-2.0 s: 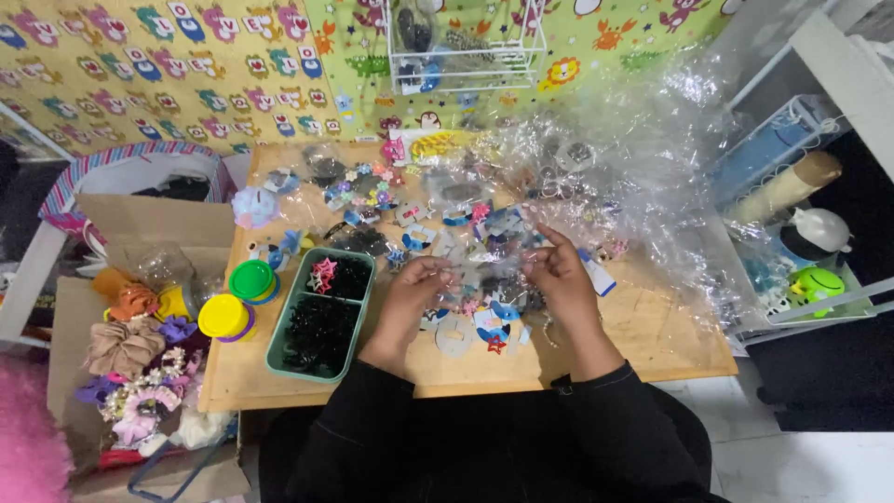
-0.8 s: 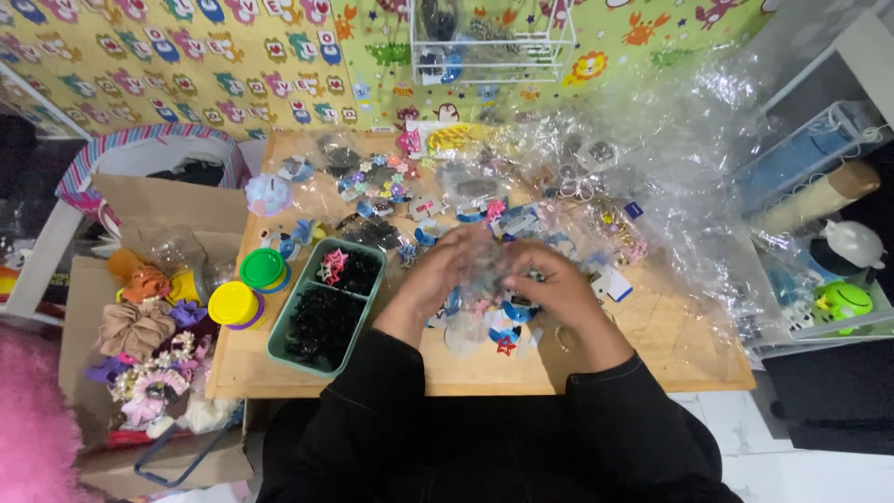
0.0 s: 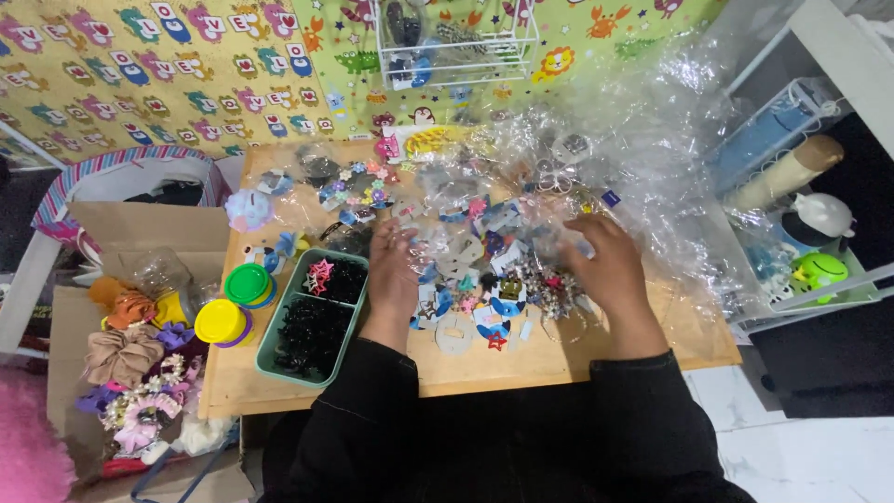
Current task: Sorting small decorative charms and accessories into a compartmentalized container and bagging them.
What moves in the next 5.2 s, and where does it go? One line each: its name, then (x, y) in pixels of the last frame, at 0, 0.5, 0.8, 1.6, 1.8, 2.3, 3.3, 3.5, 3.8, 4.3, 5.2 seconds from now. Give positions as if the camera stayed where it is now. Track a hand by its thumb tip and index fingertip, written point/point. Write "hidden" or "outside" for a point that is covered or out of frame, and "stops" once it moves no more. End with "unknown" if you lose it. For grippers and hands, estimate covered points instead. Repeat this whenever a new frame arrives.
clear plastic bag: (415, 251) (414, 249) (415, 247) (412, 242) (415, 245) (414, 247) (418, 246) (420, 248) (423, 250) (461, 249) (476, 253)
spare clear plastic bag: (556, 240) (574, 216) (692, 97) hidden hidden hidden hidden hidden hidden hidden hidden
left hand: (400, 240)/(394, 222) (398, 242)/(391, 223) (401, 244)/(394, 223) (401, 243)/(393, 223) (404, 243)/(396, 223) (404, 241)/(394, 223) (408, 247)/(399, 224) (408, 248)/(400, 224) (411, 247)/(401, 226) (439, 250)/(425, 232) (462, 263)/(450, 235)
right hand: (562, 248)/(565, 226) (609, 210)/(607, 207) (728, 69)/(725, 66) (644, 138)/(644, 134) (559, 230)/(564, 223) (559, 231)/(558, 222) (628, 65)/(645, 40) (606, 108)/(622, 70) (558, 211)/(556, 187) (489, 251)/(489, 225) (510, 251)/(506, 233)

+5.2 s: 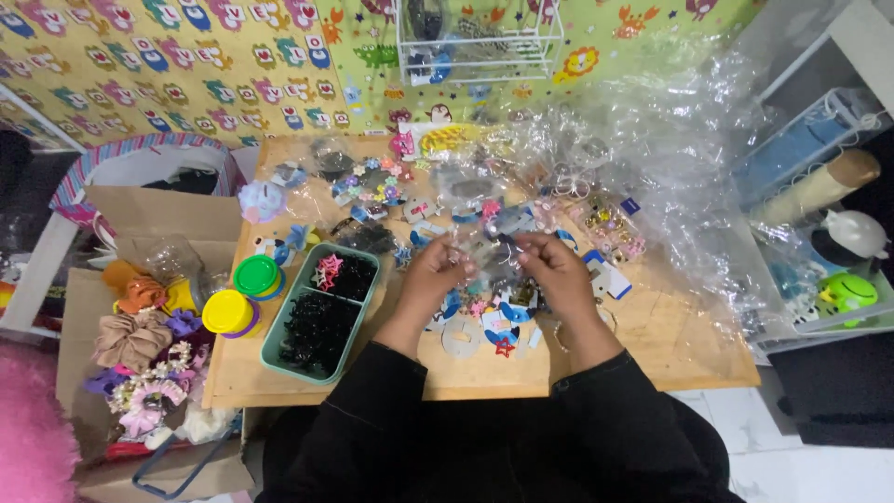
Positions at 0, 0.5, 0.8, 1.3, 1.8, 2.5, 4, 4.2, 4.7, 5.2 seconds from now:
clear plastic bag: (487, 257) (484, 255) (495, 255) (499, 247) (477, 261) (480, 266) (476, 263) (471, 265) (472, 273) (477, 276)
left hand: (473, 267)/(461, 237) (470, 273)/(455, 231) (475, 278)/(467, 239) (468, 265)/(470, 248) (443, 245)/(444, 243) (448, 255)/(443, 231) (453, 254)/(431, 233) (456, 256)/(454, 248) (438, 249)/(461, 244) (452, 257)/(467, 239)
right hand: (522, 257)/(520, 238) (516, 270)/(524, 235) (530, 263)/(542, 218) (546, 227)/(540, 232) (519, 254)/(514, 244) (528, 243)/(520, 250) (504, 263)/(501, 256) (493, 268)/(489, 258) (488, 277)/(463, 258) (492, 274)/(459, 252)

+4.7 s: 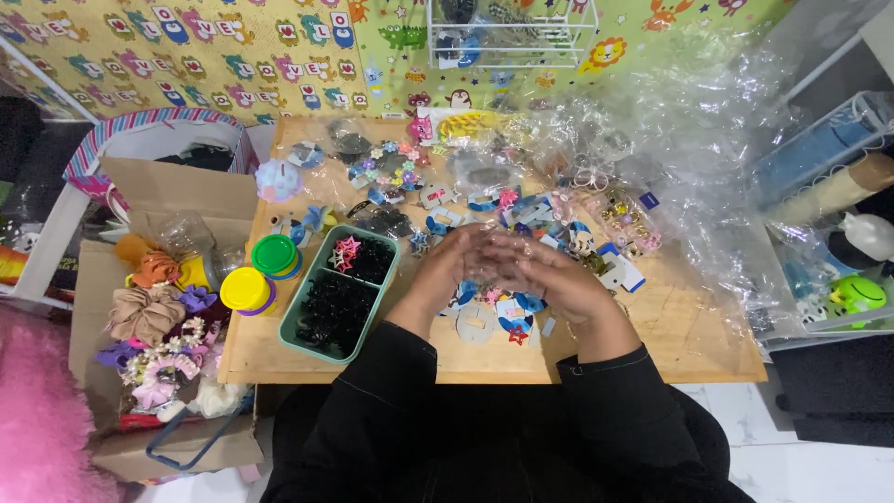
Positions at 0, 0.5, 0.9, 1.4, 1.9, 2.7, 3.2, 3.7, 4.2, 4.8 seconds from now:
clear plastic bag: (496, 257) (501, 260) (502, 261) (495, 260) (479, 256) (508, 245) (512, 260) (481, 242) stops
left hand: (461, 232)/(483, 228) (476, 240)/(490, 223) (481, 245)/(492, 226) (453, 225)/(475, 224) (445, 220)/(466, 221) (465, 232)/(475, 228) (509, 289)/(506, 246) (468, 236)/(464, 218) stops
right hand: (516, 260)/(489, 242) (521, 258)/(484, 235) (520, 256)/(486, 225) (511, 255)/(478, 241) (504, 269)/(499, 249) (548, 222)/(551, 227) (533, 226)/(533, 234) (603, 263)/(603, 250) (584, 317)/(586, 299) (591, 296)/(597, 288)

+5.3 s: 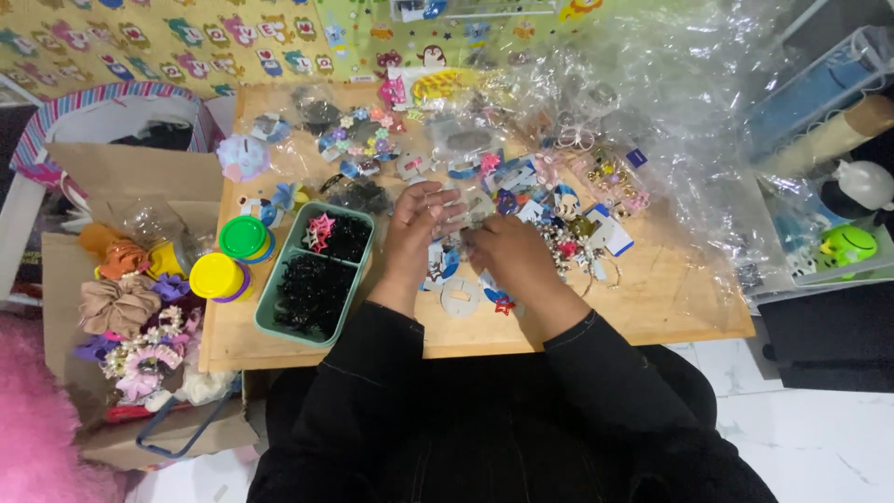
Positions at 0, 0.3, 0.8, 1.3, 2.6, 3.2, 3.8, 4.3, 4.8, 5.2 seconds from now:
clear plastic bag: (457, 208) (458, 210) (457, 209) (457, 210) (481, 216) (460, 208) (464, 208) (468, 210) (468, 207) (484, 211)
small pink hair clip: (479, 265) (479, 265) (485, 254) (512, 239) (518, 198) (465, 213) (468, 215) (472, 216) (471, 213) (479, 223)
small teal hair clip: (476, 244) (476, 244) (476, 244) (476, 244) (476, 244) (476, 244) (488, 235) (494, 231) (497, 224) (533, 183)
left hand: (439, 206)/(438, 187) (439, 206)/(436, 187) (437, 205)/(435, 186) (437, 204)/(434, 187) (462, 221)/(460, 194) (441, 207)/(438, 185) (446, 207)/(443, 185) (450, 209)/(447, 187) (450, 207)/(447, 185) (465, 217)/(465, 191)
right hand: (473, 256)/(470, 241) (494, 231)/(497, 228) (489, 249)/(493, 245) (524, 236)/(519, 234) (524, 191)/(526, 185) (480, 246)/(477, 235) (499, 237)/(498, 236) (525, 200)/(521, 184) (503, 231)/(503, 215) (538, 190)/(531, 172)

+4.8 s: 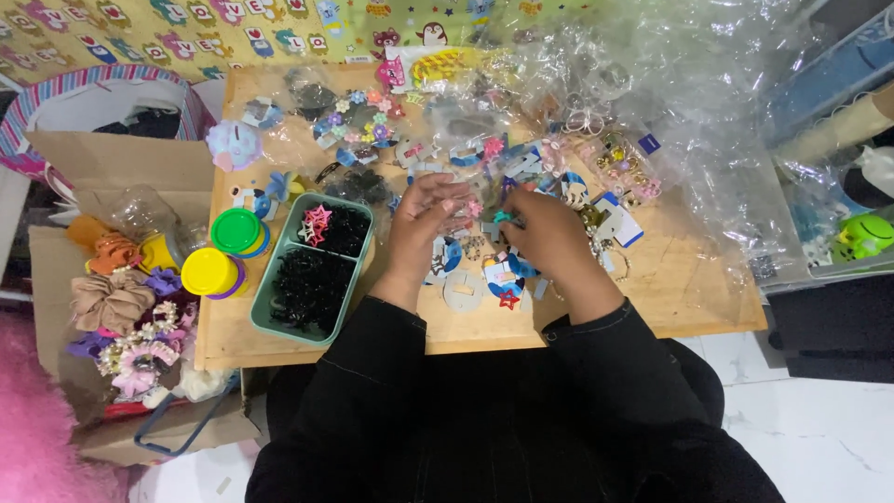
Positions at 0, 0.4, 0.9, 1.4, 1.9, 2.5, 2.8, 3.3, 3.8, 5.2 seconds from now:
clear plastic bag: (471, 200) (488, 204) (482, 219) (457, 195) (452, 194) (456, 196) (499, 213) (495, 222) (501, 214) (443, 184)
small pink hair clip: (474, 208) (482, 218) (469, 207) (455, 195) (455, 197) (458, 199) (494, 233) (500, 240) (501, 235) (443, 188)
small teal hair clip: (501, 218) (542, 178) (480, 231) (440, 203) (439, 204) (443, 204) (478, 232) (482, 238) (485, 231) (429, 195)
small red hair clip: hidden hidden hidden hidden (469, 221) (492, 222) (544, 189) (525, 215) (510, 236) (454, 183)
left hand: (452, 201)/(448, 177) (467, 210)/(467, 183) (479, 224)/(482, 195) (425, 190)/(429, 169) (417, 192)/(427, 171) (422, 190)/(434, 171) (466, 216)/(482, 201) (473, 220)/(485, 203) (481, 229)/(488, 197) (414, 191)/(412, 164)
right hand: (507, 225)/(507, 208) (547, 185)/(539, 166) (496, 206)/(499, 198) (538, 197)/(528, 205) (482, 232)/(474, 215) (491, 228)/(490, 218) (544, 198)/(546, 180) (508, 209)/(514, 191) (510, 179)/(532, 183) (440, 232)/(445, 227)

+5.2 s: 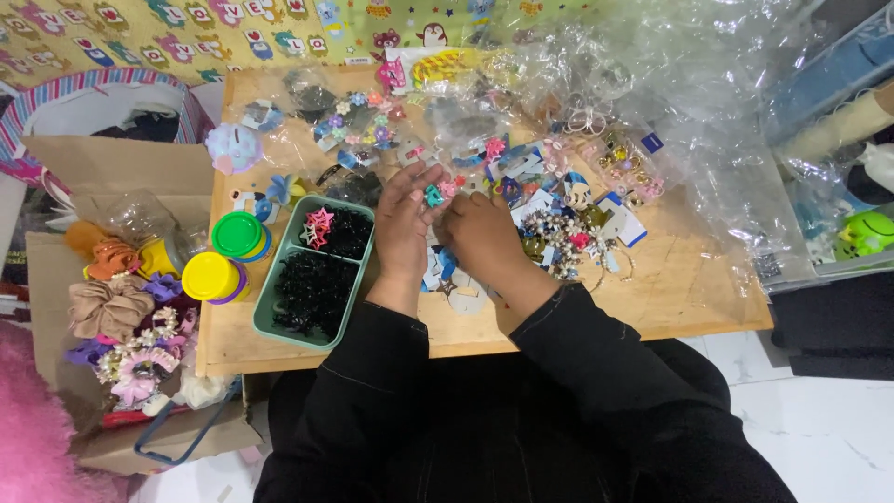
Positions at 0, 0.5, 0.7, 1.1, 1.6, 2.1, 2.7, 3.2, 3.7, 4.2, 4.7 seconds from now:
clear plastic bag: (447, 184) (454, 189) (480, 197) (502, 209) (508, 212) (508, 207) (480, 194) (467, 189) (460, 189) stops
small pink hair clip: (447, 189) (454, 193) (474, 206) (498, 227) (505, 230) (505, 230) (477, 199) (463, 193) (459, 193) stops
small teal hair clip: (433, 196) (440, 199) (460, 209) (484, 228) (490, 231) (488, 231) (462, 203) (449, 198) (445, 197) stops
small red hair clip: (458, 183) (465, 187) (483, 204) (498, 217) (518, 236) (516, 229) (487, 196) (475, 188) (470, 188) stops
small pale pink hair clip: hidden (478, 216) (526, 192) (524, 180) (500, 222) (504, 223) hidden hidden hidden hidden hidden
left hand: (418, 192)/(416, 165) (425, 193)/(426, 167) (448, 199)/(455, 175) (478, 224)/(478, 198) (479, 225)/(492, 186) (483, 240)/(495, 201) (452, 200)/(458, 171) (436, 194)/(439, 169) (433, 197)/(438, 168) stops
right hand: (444, 233)/(449, 227) (481, 228)/(480, 220) (532, 188)/(530, 185) (532, 179)/(536, 176) (533, 182)/(535, 189) (535, 180)/(540, 190) (595, 178)/(598, 169) (540, 247)/(535, 240) (529, 241)/(519, 230) (510, 237)/(498, 231) (493, 254)/(491, 245)

